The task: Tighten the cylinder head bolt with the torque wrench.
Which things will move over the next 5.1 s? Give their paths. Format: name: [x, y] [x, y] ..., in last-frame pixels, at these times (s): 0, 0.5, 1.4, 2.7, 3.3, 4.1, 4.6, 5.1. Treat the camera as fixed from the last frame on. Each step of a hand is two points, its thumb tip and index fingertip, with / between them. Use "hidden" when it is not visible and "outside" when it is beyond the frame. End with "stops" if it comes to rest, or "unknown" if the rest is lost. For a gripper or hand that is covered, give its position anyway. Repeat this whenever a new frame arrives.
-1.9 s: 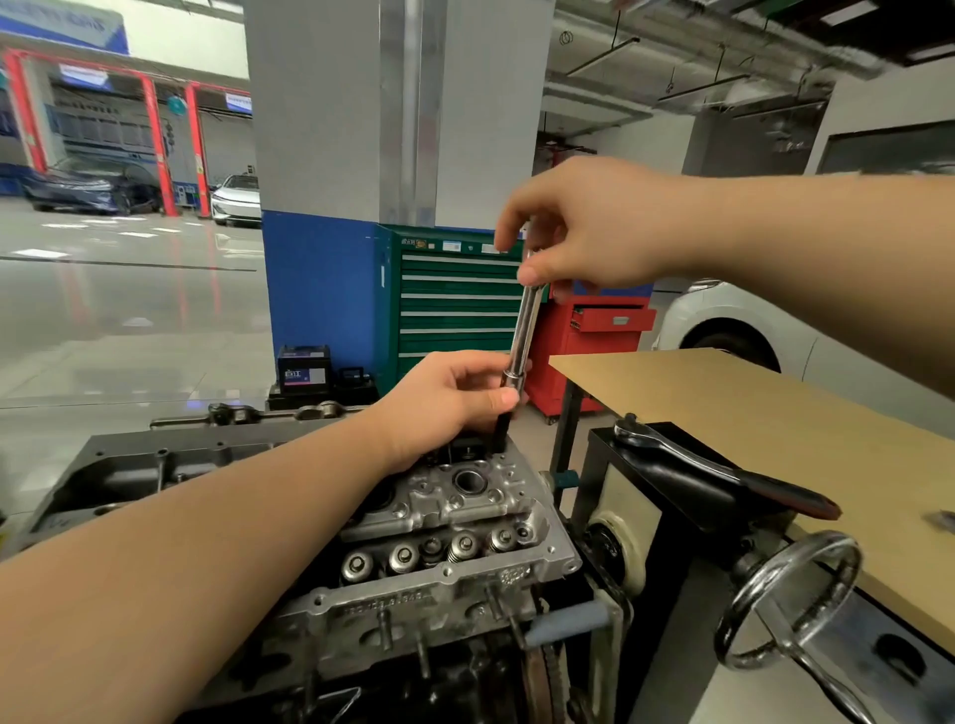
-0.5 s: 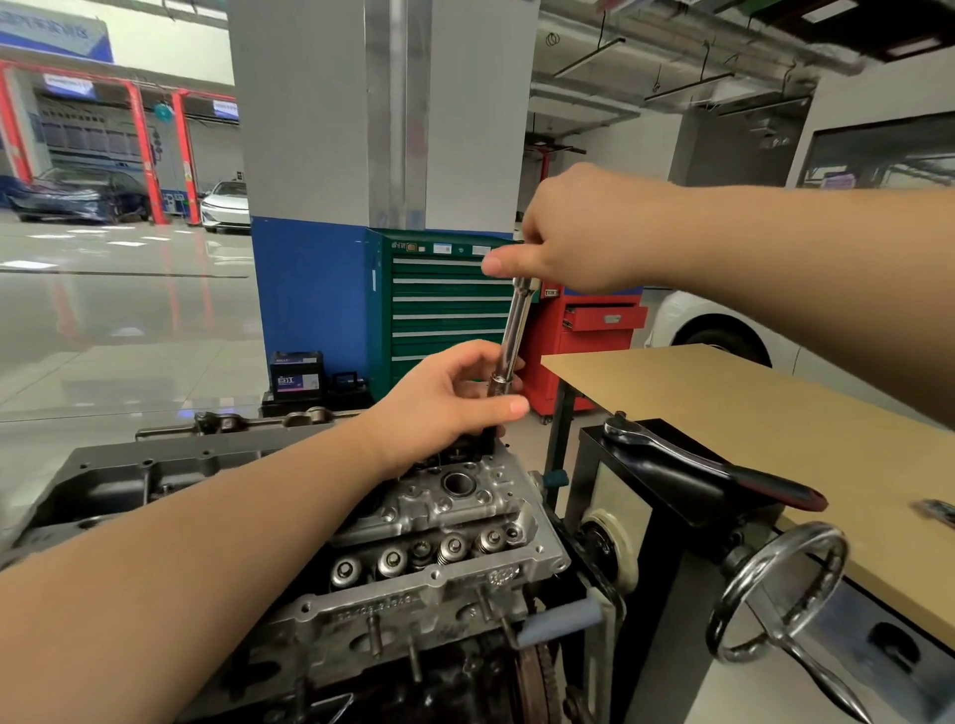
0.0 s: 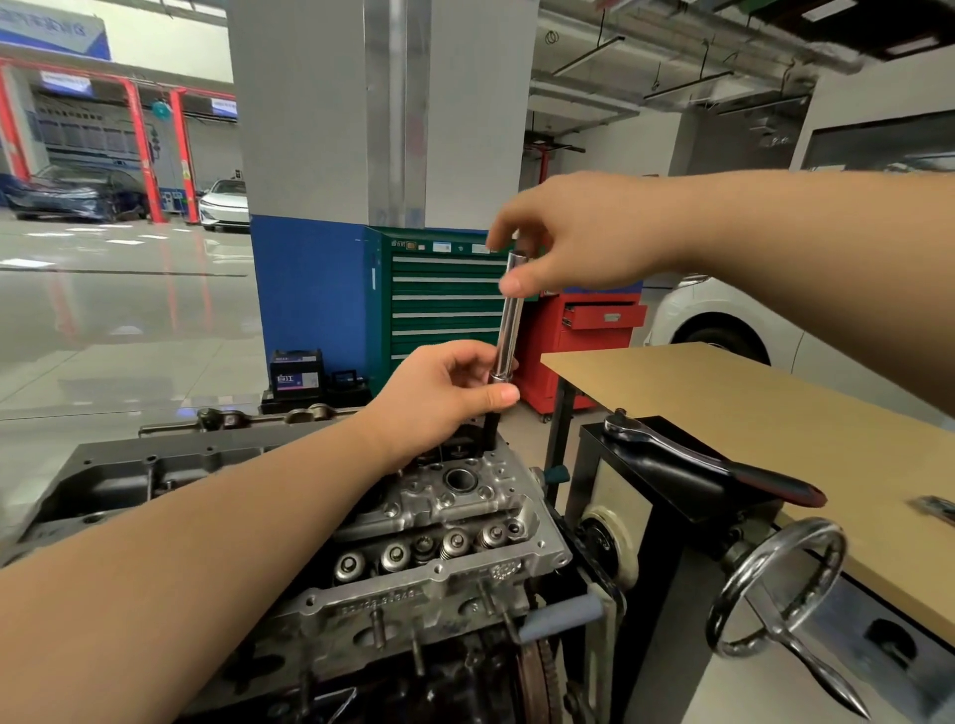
left hand: [510, 394]/[502, 370] [497, 392]/[503, 361] [494, 392]/[510, 356] [499, 394]/[509, 346] [516, 406]/[512, 368] [507, 401]/[520, 364] [506, 395]/[515, 350] [512, 408]/[520, 355]
right hand: [498, 284]/[505, 269] [511, 285]/[497, 275] [506, 277]/[498, 268] [488, 277]/[551, 279] [483, 265]/[543, 278] [495, 280]/[534, 277] [487, 267]/[559, 279] [476, 265]/[557, 280]

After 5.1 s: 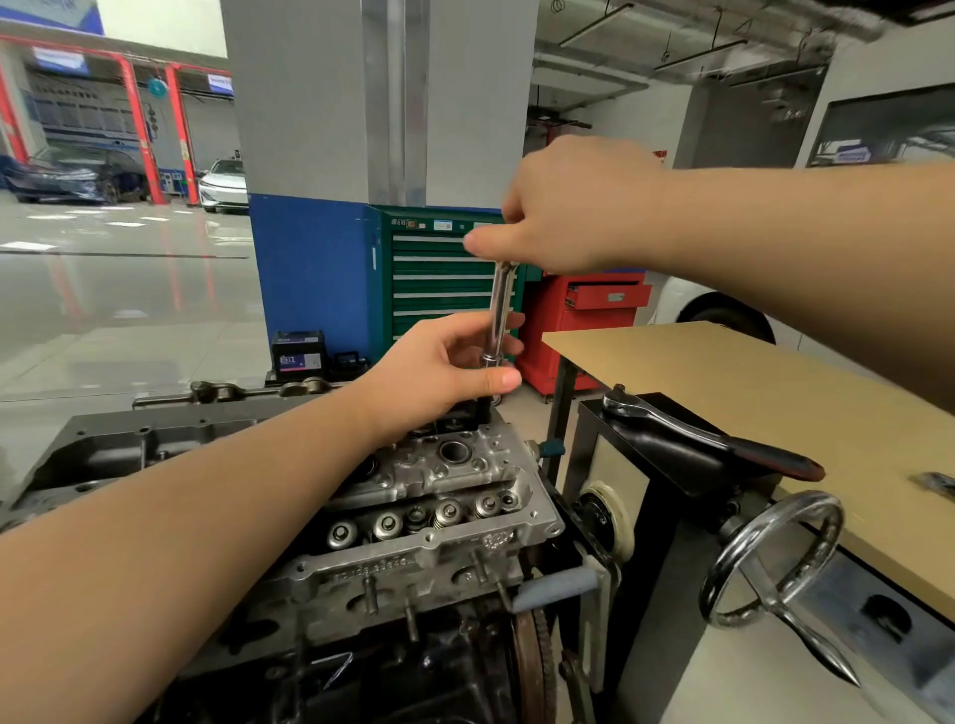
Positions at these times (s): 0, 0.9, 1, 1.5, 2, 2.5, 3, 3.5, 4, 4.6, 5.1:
ratchet wrench with black and red handle: [712, 440] [712, 440] [712, 440] [712, 440] [712, 440] [712, 440] [712, 440] [712, 440] [712, 440] [712, 440] [627, 402]
left hand: [506, 380]/[515, 326] [508, 382]/[513, 339] [504, 377]/[504, 342] [498, 371]/[493, 345] [494, 371]/[499, 345] [490, 372]/[502, 326] [497, 387]/[503, 341] [495, 382]/[505, 354] [500, 369]/[501, 339] [502, 354]/[509, 333] [499, 354]/[506, 329]
right hand: [468, 231]/[551, 247] [468, 241]/[552, 248] [460, 245]/[526, 252] [473, 271]/[476, 253] [488, 258]/[483, 245] [495, 262]/[497, 253] [493, 253]/[473, 252] [488, 261]/[465, 249] [487, 260]/[462, 238] [529, 242]/[519, 275] [623, 409]/[635, 400]

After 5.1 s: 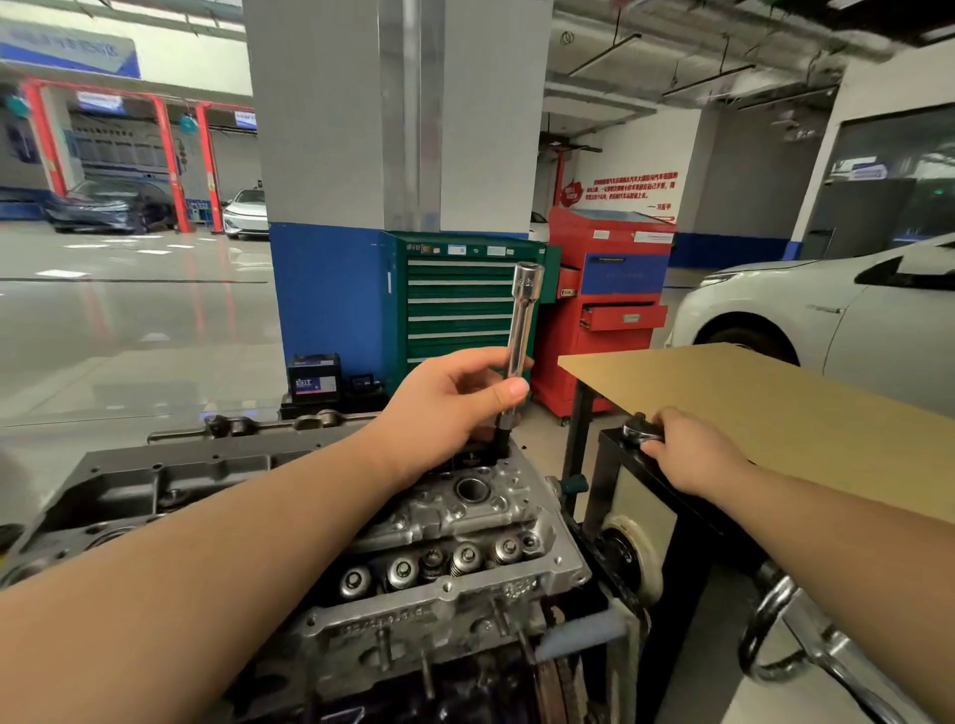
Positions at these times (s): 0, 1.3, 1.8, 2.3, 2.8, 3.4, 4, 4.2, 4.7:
ratchet wrench with black and red handle: [651, 433] [738, 245] [685, 241] [614, 246] [555, 249] [717, 256] [666, 254] [556, 266] [570, 271]
left hand: [518, 387]/[525, 361] [523, 391]/[535, 364] [515, 388]/[528, 363] [511, 387]/[520, 379] [532, 405]/[533, 369] [525, 401]/[531, 377] [523, 394]/[522, 385] [523, 395]/[526, 389] [528, 400]/[531, 391]
right hand: [645, 439]/[658, 429] [550, 226]/[511, 252] [525, 241]/[488, 273] [505, 224]/[535, 250] [517, 249]/[548, 250] [469, 229]/[556, 260] [455, 236]/[535, 259] [501, 215]/[522, 267] [497, 227]/[503, 260]

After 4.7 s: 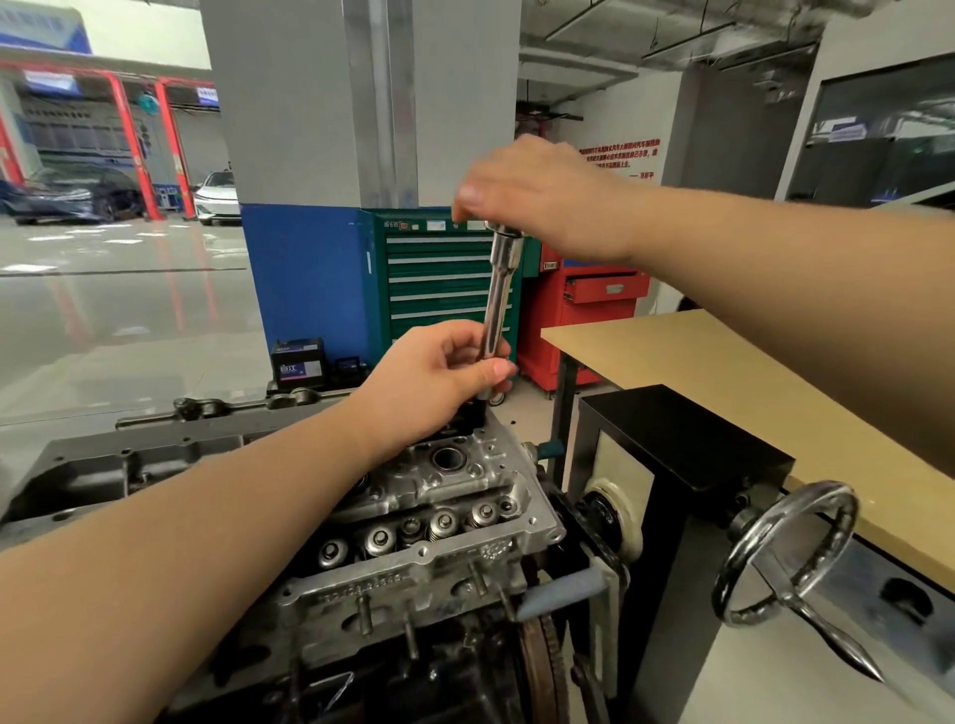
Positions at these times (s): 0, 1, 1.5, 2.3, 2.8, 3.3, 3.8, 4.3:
chrome extension bar: [498, 296] [479, 297] [475, 295] [480, 294] [483, 298] [478, 295] [453, 207] [594, 301]
chrome socket with black bit: [483, 397] [475, 399] [475, 399] [475, 400] [476, 402] [474, 399] [417, 319] hidden
ratchet wrench with black and red handle: [518, 221] [478, 198] [437, 197] [458, 204] [468, 221] [469, 213] [493, 116] [801, 425]
left hand: [501, 368]/[504, 358] [487, 371]/[488, 359] [484, 371]/[489, 360] [491, 375]/[492, 361] [492, 375]/[495, 359] [490, 371]/[492, 351] [426, 281]/[446, 286] [538, 309]/[532, 337]
right hand: [456, 188]/[469, 225] [432, 178]/[462, 223] [437, 145]/[417, 217] [449, 155]/[445, 224] [447, 167]/[484, 218] [423, 196]/[462, 225] [414, 52]/[461, 148] [703, 229]/[628, 268]

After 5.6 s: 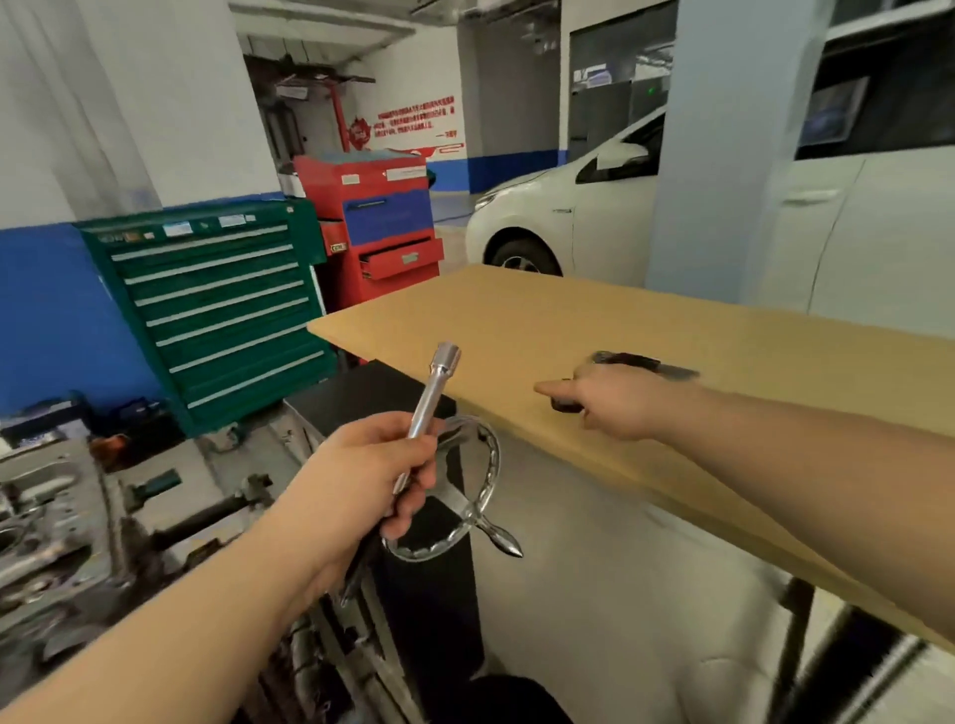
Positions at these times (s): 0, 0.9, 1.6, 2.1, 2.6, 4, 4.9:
chrome extension bar: [427, 405] [588, 393] [617, 387] [617, 394] [630, 325] [688, 414] hidden
chrome socket with black bit: [363, 555] hidden hidden hidden [559, 436] hidden hidden
ratchet wrench with black and red handle: [612, 391] [708, 449] stops
left hand: [431, 445]/[445, 439] [565, 431]/[574, 462] [599, 404]/[598, 439] [589, 428]/[600, 450] [546, 381]/[551, 364] [702, 476]/[682, 433] [693, 467]/[676, 419]
right hand: [586, 410]/[536, 378] [595, 374]/[574, 378] [624, 348]/[602, 355] [626, 355]/[608, 364] [619, 315]/[603, 324] [701, 418]/[677, 406] [714, 415]/[707, 431]

